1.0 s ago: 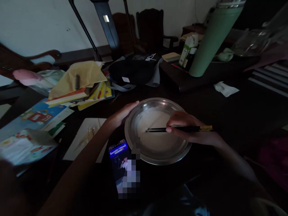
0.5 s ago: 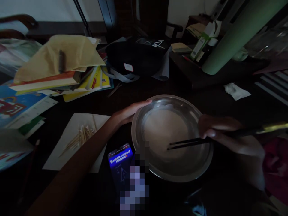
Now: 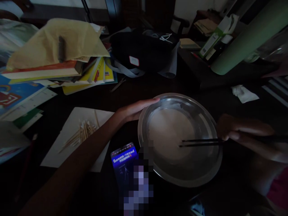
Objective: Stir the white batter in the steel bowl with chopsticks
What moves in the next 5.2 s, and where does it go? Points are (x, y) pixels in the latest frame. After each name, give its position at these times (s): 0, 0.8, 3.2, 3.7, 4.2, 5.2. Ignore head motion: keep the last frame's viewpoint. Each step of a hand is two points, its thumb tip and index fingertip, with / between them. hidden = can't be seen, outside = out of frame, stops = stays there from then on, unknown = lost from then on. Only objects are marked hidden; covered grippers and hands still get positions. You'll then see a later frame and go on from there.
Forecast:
pair of black chopsticks with gold bands: (234, 141) (219, 146) (221, 132) (218, 146) (224, 129) (218, 143)
right hand: (228, 130)/(227, 140) (204, 149)/(199, 146) (210, 130)/(209, 130) (215, 151)/(210, 149) (223, 126)/(223, 129) (214, 148)/(208, 142)

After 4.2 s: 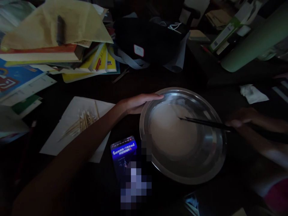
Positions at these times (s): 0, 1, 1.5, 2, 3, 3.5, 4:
pair of black chopsticks with gold bands: (232, 128) (223, 142) (227, 142) (233, 138) (262, 128) (257, 125) (247, 122)
left hand: (163, 97)/(173, 99) (163, 97)/(173, 97) (164, 96)/(173, 95) (163, 97)/(173, 96) (159, 99)/(164, 101) (159, 99)/(165, 100) (160, 98)/(166, 99)
right hand: (231, 125)/(231, 128) (219, 147)/(212, 141) (220, 144)/(217, 141) (228, 134)/(229, 139) (225, 128)/(225, 133) (224, 121)/(222, 127) (217, 122)/(214, 125)

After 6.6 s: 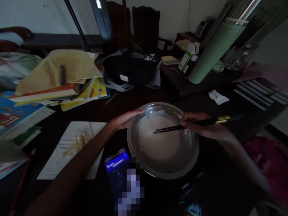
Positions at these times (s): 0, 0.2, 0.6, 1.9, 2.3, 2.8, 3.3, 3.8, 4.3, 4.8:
pair of black chopsticks with gold bands: (199, 124) (220, 137) (197, 121) (203, 124) (203, 118) (209, 117) (201, 122) (194, 124) (187, 131) (200, 138)
left hand: (145, 112)/(151, 111) (145, 112)/(151, 111) (145, 112)/(150, 111) (145, 112)/(152, 109) (145, 112)/(152, 110) (145, 112)/(152, 109) (145, 112)/(152, 109) (128, 98)/(132, 98) (125, 169)/(120, 135) (116, 145)/(121, 137)
right hand: (182, 126)/(185, 131) (197, 136)/(201, 143) (182, 124)/(184, 129) (186, 132)/(191, 132) (185, 122)/(190, 124) (188, 122)/(192, 125) (184, 125)/(186, 126) (180, 126)/(181, 124) (178, 134)/(178, 133) (190, 143)/(190, 141)

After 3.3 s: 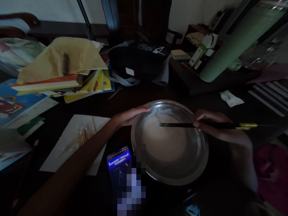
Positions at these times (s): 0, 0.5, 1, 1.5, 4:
pair of black chopsticks with gold bands: (216, 125) (206, 127) (198, 135) (214, 144) (208, 138)
left hand: (152, 110)/(158, 106) (135, 93)/(139, 93) (128, 168)/(124, 132) (119, 142)/(124, 134) (153, 107)/(159, 110)
right hand: (195, 127)/(197, 128) (191, 128)/(191, 125) (188, 137)/(187, 135) (202, 149)/(200, 146) (201, 130)/(197, 144)

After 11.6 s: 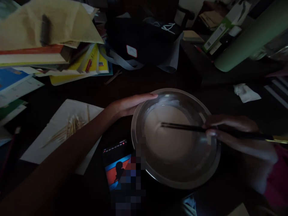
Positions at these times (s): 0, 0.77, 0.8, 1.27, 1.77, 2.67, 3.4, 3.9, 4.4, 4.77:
pair of black chopsticks with gold bands: (223, 132) (226, 144) (226, 145) (232, 137) (232, 133) (231, 127) (221, 139) (220, 140) (218, 139) (227, 142)

